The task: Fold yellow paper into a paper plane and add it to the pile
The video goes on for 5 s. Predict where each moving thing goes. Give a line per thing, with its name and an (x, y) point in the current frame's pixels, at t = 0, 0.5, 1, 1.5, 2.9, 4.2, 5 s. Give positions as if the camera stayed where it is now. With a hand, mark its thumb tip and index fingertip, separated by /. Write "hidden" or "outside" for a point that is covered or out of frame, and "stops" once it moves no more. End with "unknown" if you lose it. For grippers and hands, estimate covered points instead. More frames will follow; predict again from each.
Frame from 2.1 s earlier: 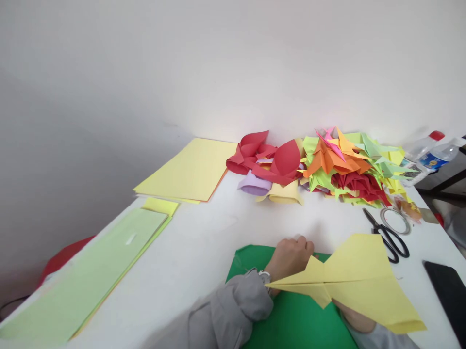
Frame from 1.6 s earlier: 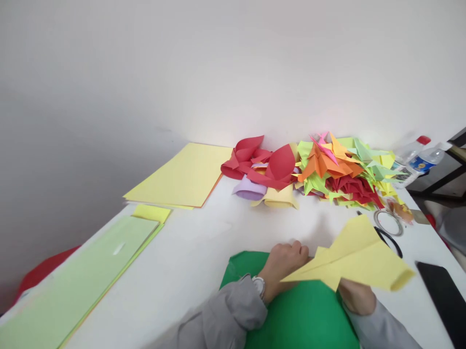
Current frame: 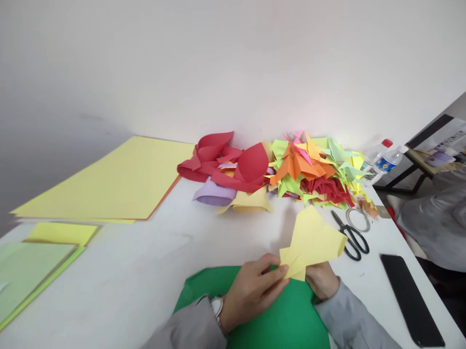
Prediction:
yellow paper plane: (310, 243) (302, 247) (287, 245) (291, 256) (306, 249) (310, 246) (317, 248)
left hand: (283, 280)/(290, 273) (291, 272)/(291, 282) (286, 272)/(290, 258) (290, 297)/(292, 290) (297, 281)/(282, 307) (293, 288)/(284, 290) (287, 268)/(279, 280)
right hand: (293, 269)/(292, 248) (287, 276)/(282, 268) (303, 253)/(294, 251) (295, 282)/(280, 258) (293, 258)/(294, 269) (300, 245)/(300, 252) (301, 248)/(303, 249)

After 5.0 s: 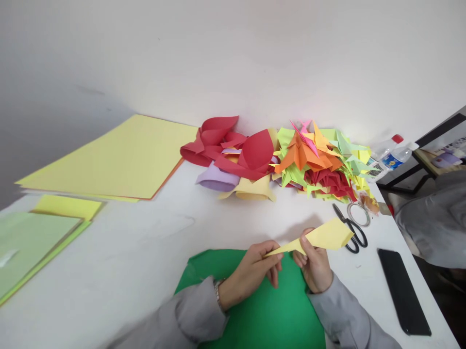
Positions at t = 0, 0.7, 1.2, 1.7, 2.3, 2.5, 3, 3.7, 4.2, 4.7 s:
yellow paper plane: (317, 238) (317, 238) (318, 238) (318, 237) (318, 236) (318, 237) (310, 243) (303, 251) (295, 236) (304, 240)
left hand: (288, 255)/(279, 266) (289, 257)/(280, 266) (288, 256)/(279, 272) (288, 254)/(279, 270) (285, 255)/(279, 271) (286, 263)/(282, 266) (293, 268)/(281, 286) (291, 273)/(276, 288) (289, 256)/(283, 271) (291, 266)/(289, 261)
right hand: (302, 237)/(303, 238) (302, 236)/(302, 237) (303, 237)/(302, 238) (305, 235)/(306, 236) (306, 234)/(308, 234) (307, 234)/(307, 234) (292, 258)/(292, 252) (301, 245)/(291, 252) (316, 238)/(297, 243) (287, 261)/(288, 264)

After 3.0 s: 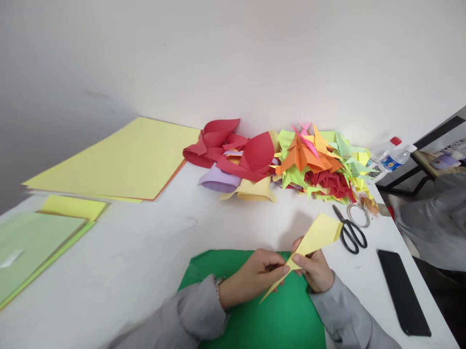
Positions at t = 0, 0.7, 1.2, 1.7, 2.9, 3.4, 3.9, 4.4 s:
yellow paper plane: (310, 243) (304, 252) (295, 236) (305, 240) (289, 247) (283, 251) (282, 247) (279, 254)
left hand: (294, 268)/(281, 286) (291, 273)/(277, 288) (289, 255)/(283, 271) (291, 266)/(289, 261) (287, 258)/(282, 253) (290, 262)/(289, 261) (286, 255)/(286, 265) (280, 252)/(282, 237)
right hand: (292, 258)/(292, 253) (302, 245)/(292, 252) (317, 239)/(297, 243) (288, 261)/(289, 264) (288, 279)/(282, 275) (282, 284)/(277, 274) (282, 276)/(275, 270) (282, 287)/(272, 284)

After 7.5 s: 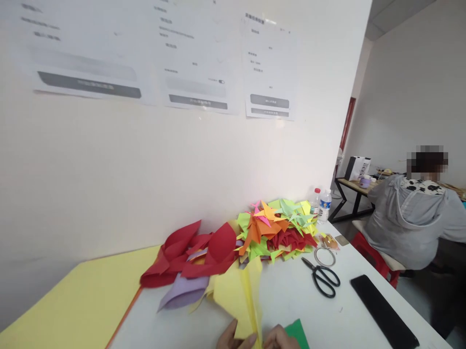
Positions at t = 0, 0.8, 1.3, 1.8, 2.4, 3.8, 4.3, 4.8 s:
yellow paper plane: hidden (241, 287) (267, 207) (264, 212) stops
yellow paper sheet: (84, 302) (84, 302) (84, 302) (84, 302) (84, 302) (109, 298) outside outside

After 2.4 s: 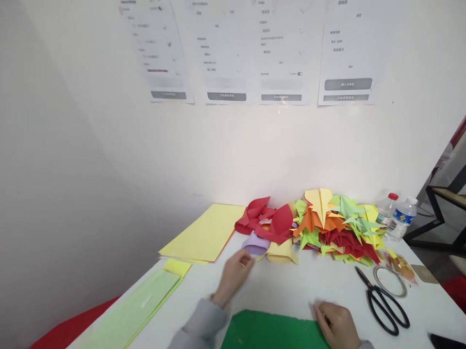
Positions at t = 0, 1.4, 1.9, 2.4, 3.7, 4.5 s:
yellow paper sheet: (206, 233) (223, 227) (276, 309) (287, 313) (282, 322) (283, 328)
left hand: (253, 259)/(249, 263) (215, 249)/(217, 253) unknown
right hand: (316, 308)/(321, 324) (315, 308)/(319, 326) (314, 318)/(311, 294) (326, 337)/(313, 327) (328, 329)/(319, 322) (328, 326)/(320, 320)

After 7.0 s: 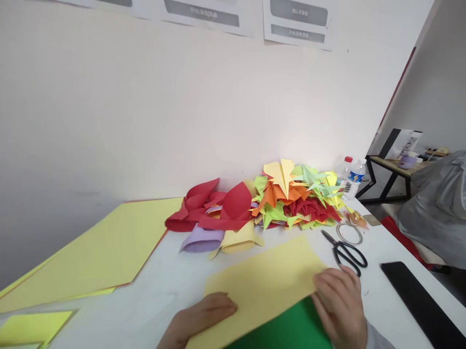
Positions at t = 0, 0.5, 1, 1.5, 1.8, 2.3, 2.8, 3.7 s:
yellow paper sheet: (261, 288) (261, 289) (272, 292) (274, 298) (276, 307) (278, 307) (279, 307) (285, 324)
right hand: (319, 290)/(316, 283) (318, 276)/(320, 265) (346, 279)/(341, 259) (302, 319)/(326, 332) (303, 314)/(329, 320) (303, 310)/(331, 319) (306, 307)/(296, 289) (306, 309)/(296, 300)

